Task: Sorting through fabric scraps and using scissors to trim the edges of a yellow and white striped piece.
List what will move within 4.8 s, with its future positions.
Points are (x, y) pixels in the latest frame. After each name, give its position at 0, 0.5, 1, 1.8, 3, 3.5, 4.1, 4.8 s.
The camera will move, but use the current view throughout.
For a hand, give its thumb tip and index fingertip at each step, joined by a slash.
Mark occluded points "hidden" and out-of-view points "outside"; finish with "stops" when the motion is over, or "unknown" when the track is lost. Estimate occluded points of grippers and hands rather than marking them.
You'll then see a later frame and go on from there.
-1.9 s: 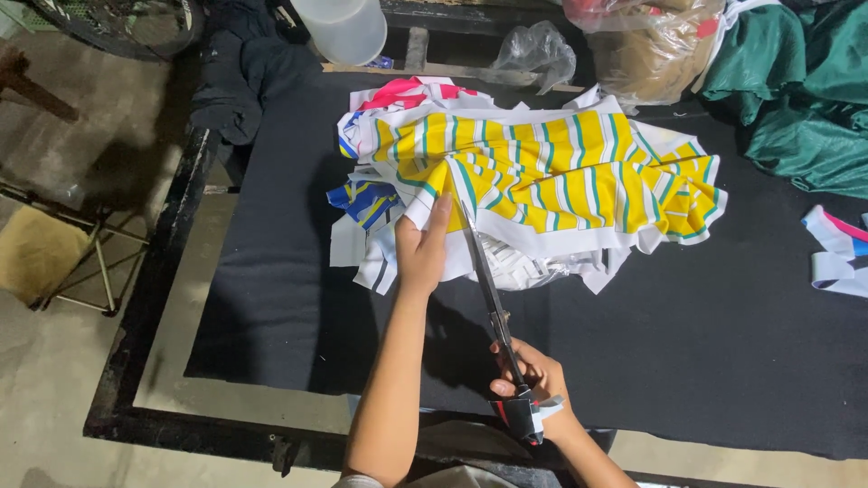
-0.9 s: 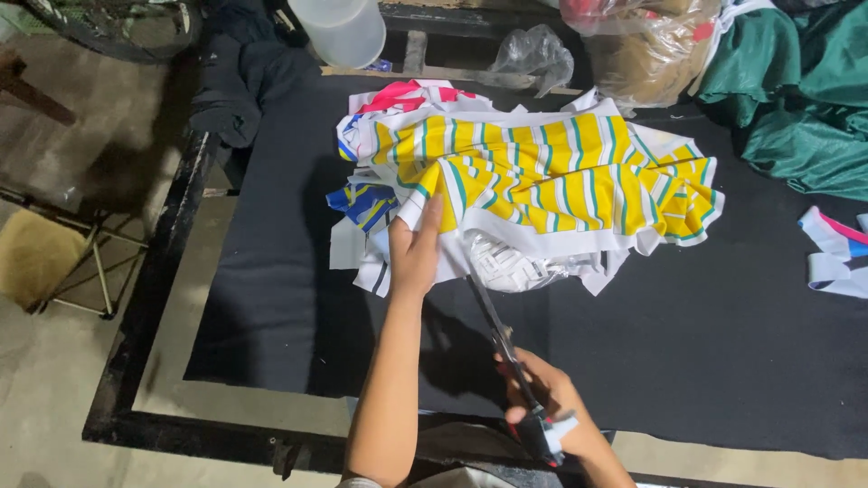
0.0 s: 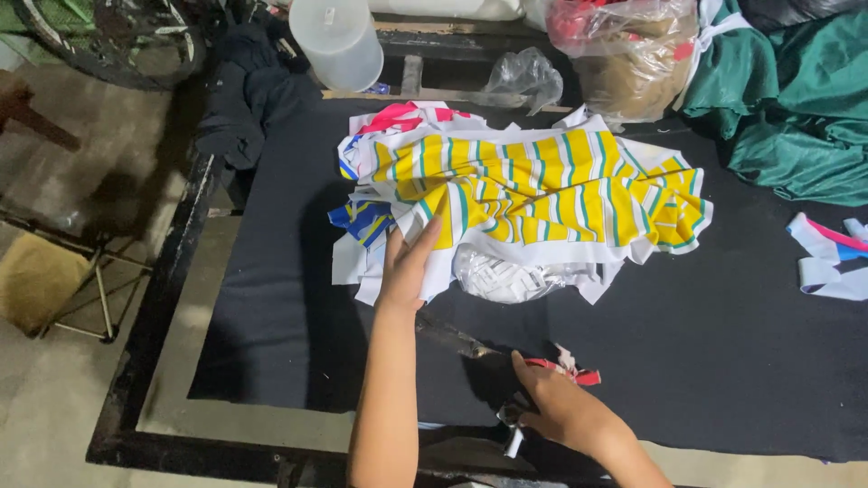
yellow and white striped fabric: (536, 192) (531, 236) (532, 254) (581, 123) (570, 221) (571, 224) (571, 212) (576, 214)
large scissors with wrapped handles: (494, 357) (511, 375) (511, 375) (511, 375) (511, 375) (506, 365) (501, 356) (540, 415)
left hand: (439, 221)/(416, 203) (467, 333)/(442, 273) (400, 309)/(404, 291) (388, 142)/(354, 108) (457, 306)/(472, 279) (461, 304)/(479, 280) (460, 238)/(464, 223) (457, 217)/(441, 215)
right hand: (515, 415)/(513, 352) (597, 277)/(611, 239) (692, 333)/(685, 321) (838, 176)/(854, 174) (551, 373)/(550, 358) (506, 410)/(513, 362) (517, 416)/(513, 351) (576, 486)/(534, 451)

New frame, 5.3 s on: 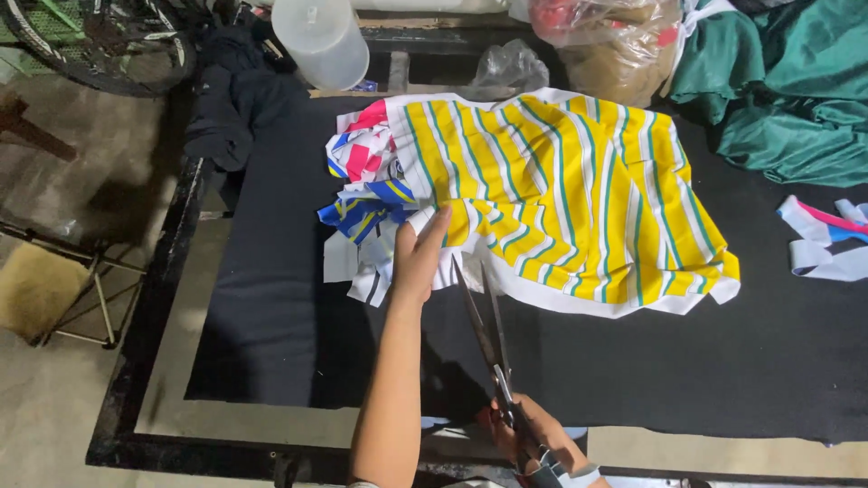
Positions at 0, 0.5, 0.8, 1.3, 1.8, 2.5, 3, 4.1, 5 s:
large scissors with wrapped handles: (499, 375) (500, 369) (493, 379) (503, 363) (499, 350) (503, 321) stops
left hand: (446, 212)/(430, 212) (458, 217)/(448, 201) (452, 215)/(440, 205) (464, 222)/(457, 206) (475, 233)/(460, 202) (477, 236)/(464, 209) stops
right hand: (496, 434)/(492, 407) (504, 438)/(491, 407) (493, 445)/(485, 421) (527, 446)/(488, 391) (504, 411)/(483, 371) (498, 388)/(490, 348) (504, 395)/(489, 352) (491, 389)/(486, 353) (486, 386)/(487, 356)

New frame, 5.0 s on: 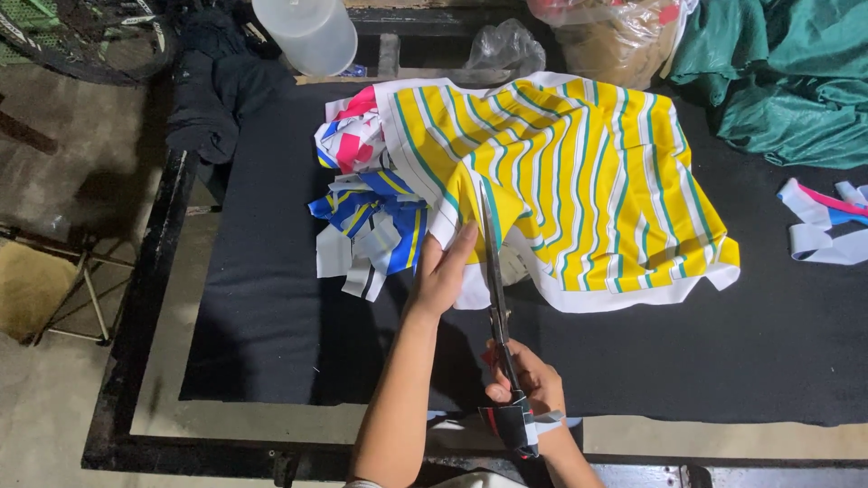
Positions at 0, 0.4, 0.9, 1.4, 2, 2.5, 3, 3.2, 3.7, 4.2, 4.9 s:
yellow and white striped fabric: (563, 190) (563, 189) (563, 189) (563, 190) (562, 191) (557, 188) (561, 194) (559, 193) (556, 193) (547, 193) (518, 252)
large scissors with wrapped handles: (498, 317) (499, 317) (498, 317) (499, 319) (498, 320) (523, 355) (533, 358) (499, 355) (479, 359) (488, 361) (488, 361)
left hand: (472, 235)/(460, 199) (472, 235)/(461, 200) (472, 235)/(460, 201) (471, 234)/(460, 199) (470, 234)/(462, 201) (468, 231)/(462, 201) (438, 220)/(433, 202) (446, 226)/(436, 198) (464, 233)/(451, 208) (417, 211)/(403, 198) (454, 350)/(449, 299)
right hand: (486, 381)/(486, 350) (484, 379)/(485, 354) (484, 379)/(485, 355) (485, 376)/(488, 362) (486, 374)/(489, 366) (534, 432)/(517, 380) (544, 414)/(554, 362) (536, 405)/(519, 349) (521, 411)/(497, 340) (600, 289)/(627, 266) (655, 278)/(638, 279)

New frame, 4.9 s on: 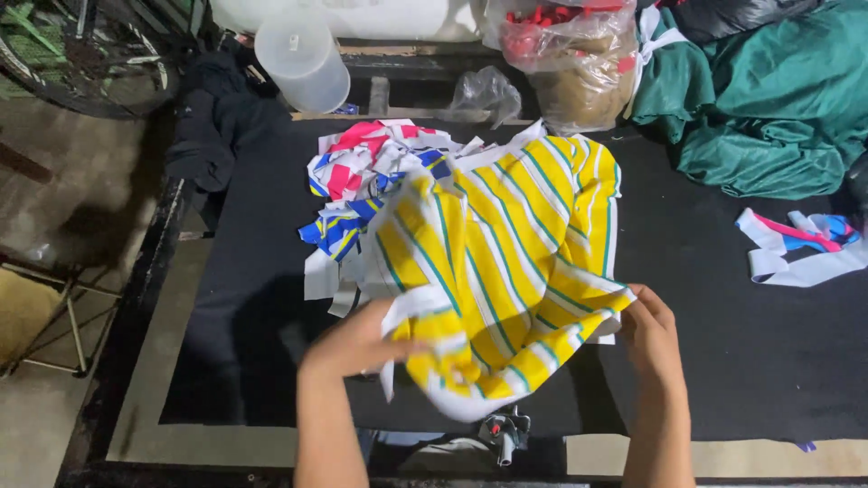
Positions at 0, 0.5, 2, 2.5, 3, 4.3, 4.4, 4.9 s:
yellow and white striped fabric: (496, 268) (484, 160) (516, 208) stops
left hand: (435, 356)/(431, 310) (347, 114)/(342, 109) (411, 248)/(424, 249) (407, 255)/(421, 255) (420, 245)/(416, 242) (434, 245)/(422, 261) (431, 247)/(420, 254) (398, 244)/(395, 233)
right hand: (625, 295)/(611, 296) (663, 138)/(666, 147) (566, 280)/(584, 261) (609, 271)/(610, 261) (601, 270)/(603, 264) stops

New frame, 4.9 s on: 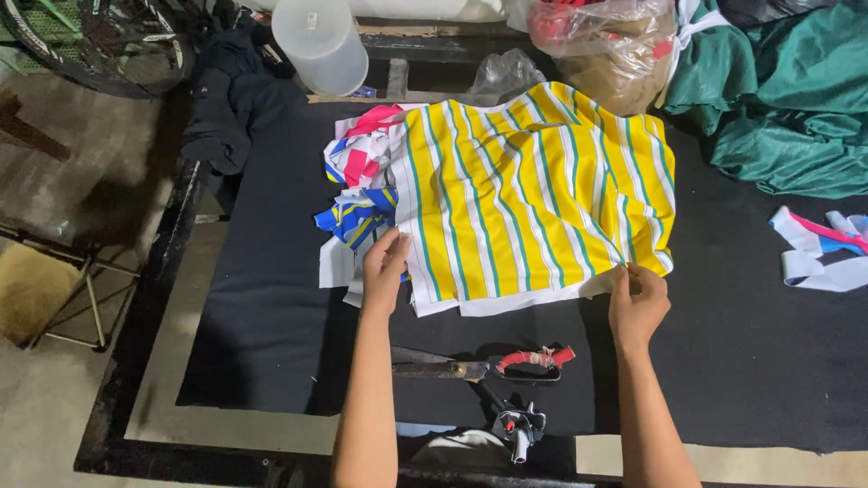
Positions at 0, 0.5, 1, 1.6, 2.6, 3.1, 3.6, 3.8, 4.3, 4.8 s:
large scissors with wrapped handles: (481, 371) (481, 371) (481, 371) (479, 371) (514, 389) (491, 382) (479, 359) (482, 364) (482, 351) (487, 344)
left hand: (411, 237)/(409, 225) (402, 226)/(398, 227) (450, 259)/(445, 270) (453, 276)/(452, 262) (462, 242)/(452, 233) (456, 251)/(439, 234) (443, 260)/(426, 242) (442, 258)/(424, 245) (454, 260)/(439, 247) (462, 265)/(449, 249)
right hand: (624, 267)/(626, 266) (618, 271)/(628, 252) (557, 304)/(559, 278) (511, 416)/(500, 373) (524, 435)/(525, 445) (559, 457)/(482, 415) (484, 421)/(473, 385) (481, 402)/(492, 418) (483, 387)/(495, 402) (483, 404)/(474, 371)

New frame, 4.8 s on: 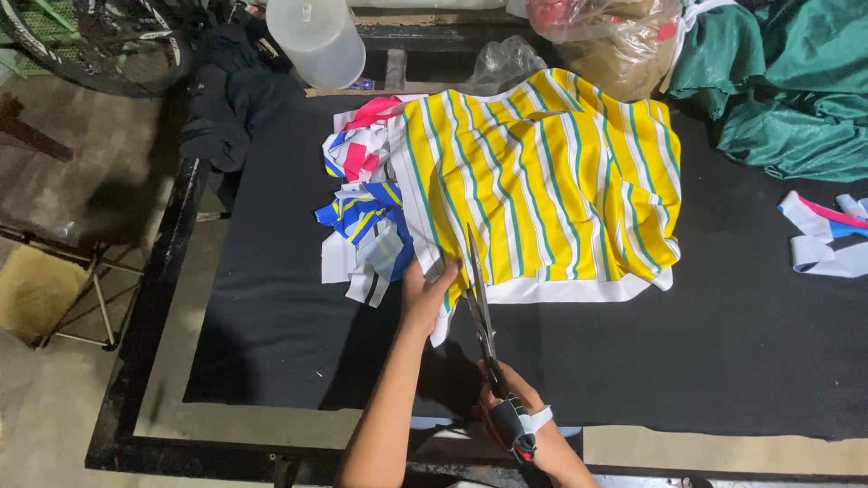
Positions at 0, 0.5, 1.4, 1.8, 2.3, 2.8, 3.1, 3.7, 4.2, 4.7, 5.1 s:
left hand: (457, 261)/(445, 244) (452, 260)/(436, 244) (443, 257)/(430, 242) (448, 259)/(437, 246) (448, 259)/(441, 247) (444, 258)/(435, 248) (443, 259)/(435, 247) (442, 259)/(432, 250) stops
right hand: (483, 398)/(474, 365) (479, 391)/(468, 365) (477, 387)/(469, 362) (478, 385)/(468, 364) (476, 392)/(467, 361) (475, 391)/(468, 362) (473, 390)/(468, 363) (472, 386)/(468, 366) (470, 387)/(469, 372) (469, 387)/(470, 375) (475, 391)/(468, 376)

